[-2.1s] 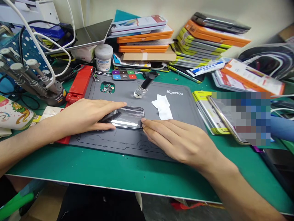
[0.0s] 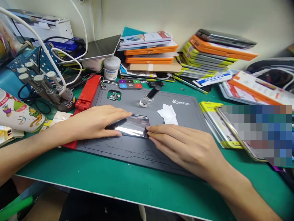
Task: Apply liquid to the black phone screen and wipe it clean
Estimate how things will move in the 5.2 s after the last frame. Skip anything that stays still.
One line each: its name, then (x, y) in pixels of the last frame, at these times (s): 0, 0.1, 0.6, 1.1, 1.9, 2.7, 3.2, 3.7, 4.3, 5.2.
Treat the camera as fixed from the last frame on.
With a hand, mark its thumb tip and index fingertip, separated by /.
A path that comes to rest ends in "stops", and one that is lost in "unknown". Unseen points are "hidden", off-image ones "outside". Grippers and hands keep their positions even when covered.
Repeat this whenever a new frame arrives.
black smartphone: (130, 125) (130, 125) (130, 125) (130, 126) (134, 128) (136, 125) (136, 126) (132, 124) (130, 122) (128, 121)
left hand: (120, 135)/(131, 117) (120, 135)/(131, 117) (120, 135)/(130, 118) (121, 135)/(128, 115) (122, 138)/(130, 113) (119, 138)/(128, 120) (120, 138)/(128, 119) (121, 137)/(124, 109) (121, 137)/(121, 114) (122, 125)/(125, 111)
right hand: (155, 137)/(150, 137) (155, 137)/(150, 137) (155, 136)/(149, 135) (156, 137)/(150, 136) (152, 153)/(139, 138) unknown

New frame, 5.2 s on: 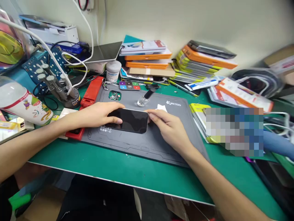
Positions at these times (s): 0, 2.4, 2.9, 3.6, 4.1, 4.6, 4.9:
black smartphone: (127, 120) (119, 128) (119, 128) (121, 122) (121, 130) (122, 124) (122, 125)

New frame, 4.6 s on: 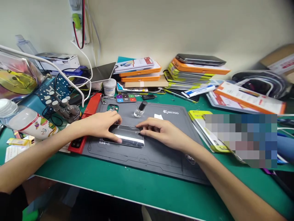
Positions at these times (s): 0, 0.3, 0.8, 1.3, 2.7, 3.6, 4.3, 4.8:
white cleaning wipe: (158, 117) (158, 117) (158, 117) (158, 117) (158, 117) (158, 117) (146, 135) (141, 135)
left hand: (121, 142)/(118, 127) (120, 129)/(118, 126) (116, 123)/(117, 125) (118, 124)/(114, 124) (113, 113)/(111, 116) (112, 114)/(114, 112) (112, 116)/(116, 114) (113, 116)/(117, 114)
right hand: (140, 130)/(136, 129) (136, 128)/(136, 129) (138, 127)/(136, 129) (138, 130)/(135, 130) (135, 133)/(134, 130) (144, 126)/(139, 124) (146, 131)/(144, 132) (148, 139)/(140, 135)

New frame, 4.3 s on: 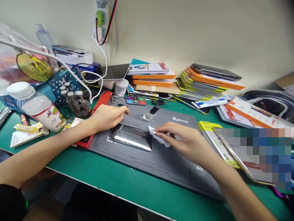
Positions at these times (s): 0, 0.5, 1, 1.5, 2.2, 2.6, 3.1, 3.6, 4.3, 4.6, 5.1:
white cleaning wipe: (158, 136) (152, 133) (143, 130) (145, 136) (140, 144) (129, 138) (135, 137) (139, 137) (147, 137) (149, 137) (140, 137)
left hand: (122, 113)/(126, 112) (123, 113)/(127, 112) (124, 113)/(127, 113) (124, 113)/(127, 114) (124, 114)/(127, 115) (124, 113)/(126, 114) (128, 117)/(123, 121) (128, 115)/(120, 119) (126, 112)/(117, 118) (126, 112)/(116, 118) (124, 113)/(122, 114)
right hand: (157, 133)/(154, 133) (159, 140)/(150, 136) (153, 142)/(142, 135) (153, 145)/(143, 140) (155, 156)/(143, 152) (148, 149)/(135, 136) unknown

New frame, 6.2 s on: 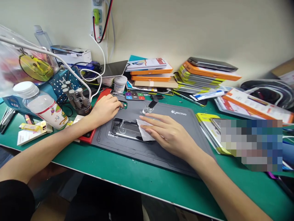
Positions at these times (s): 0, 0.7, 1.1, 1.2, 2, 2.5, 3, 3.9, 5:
white cleaning wipe: (145, 130) (144, 129) (153, 130) (152, 130) (122, 132) (115, 129) (123, 135) (135, 132) (127, 137)
left hand: (118, 108)/(120, 108) (114, 105)/(123, 104) (116, 103)/(122, 104) (115, 102)/(121, 102) (122, 109)/(123, 107) (120, 106)/(121, 106) (119, 95)/(121, 101) (111, 84)/(109, 102) (112, 90)/(110, 104)
right hand: (148, 129)/(138, 127) (146, 130)/(138, 126) (151, 130)/(146, 132) (151, 130)/(147, 132) (121, 141)/(118, 133) (114, 142)/(111, 133) (125, 139)/(121, 139) (133, 132)/(129, 133) (129, 136)/(125, 137)

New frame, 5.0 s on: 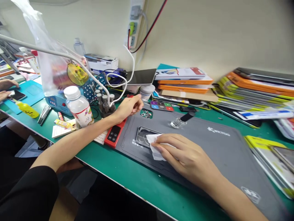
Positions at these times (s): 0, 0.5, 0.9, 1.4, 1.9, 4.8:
white cleaning wipe: (156, 147) (151, 140) (148, 139) (148, 137) (152, 136) (163, 142)
left hand: (141, 95)/(139, 109) (142, 97)/(139, 112) (142, 97)/(139, 111) (142, 96)/(140, 111) (144, 96)/(142, 111) (106, 148)/(91, 153)
right hand: (158, 146)/(153, 146) (149, 156)/(141, 139) (142, 156)/(139, 138) (143, 153)/(141, 136) (148, 147)/(146, 133) unknown

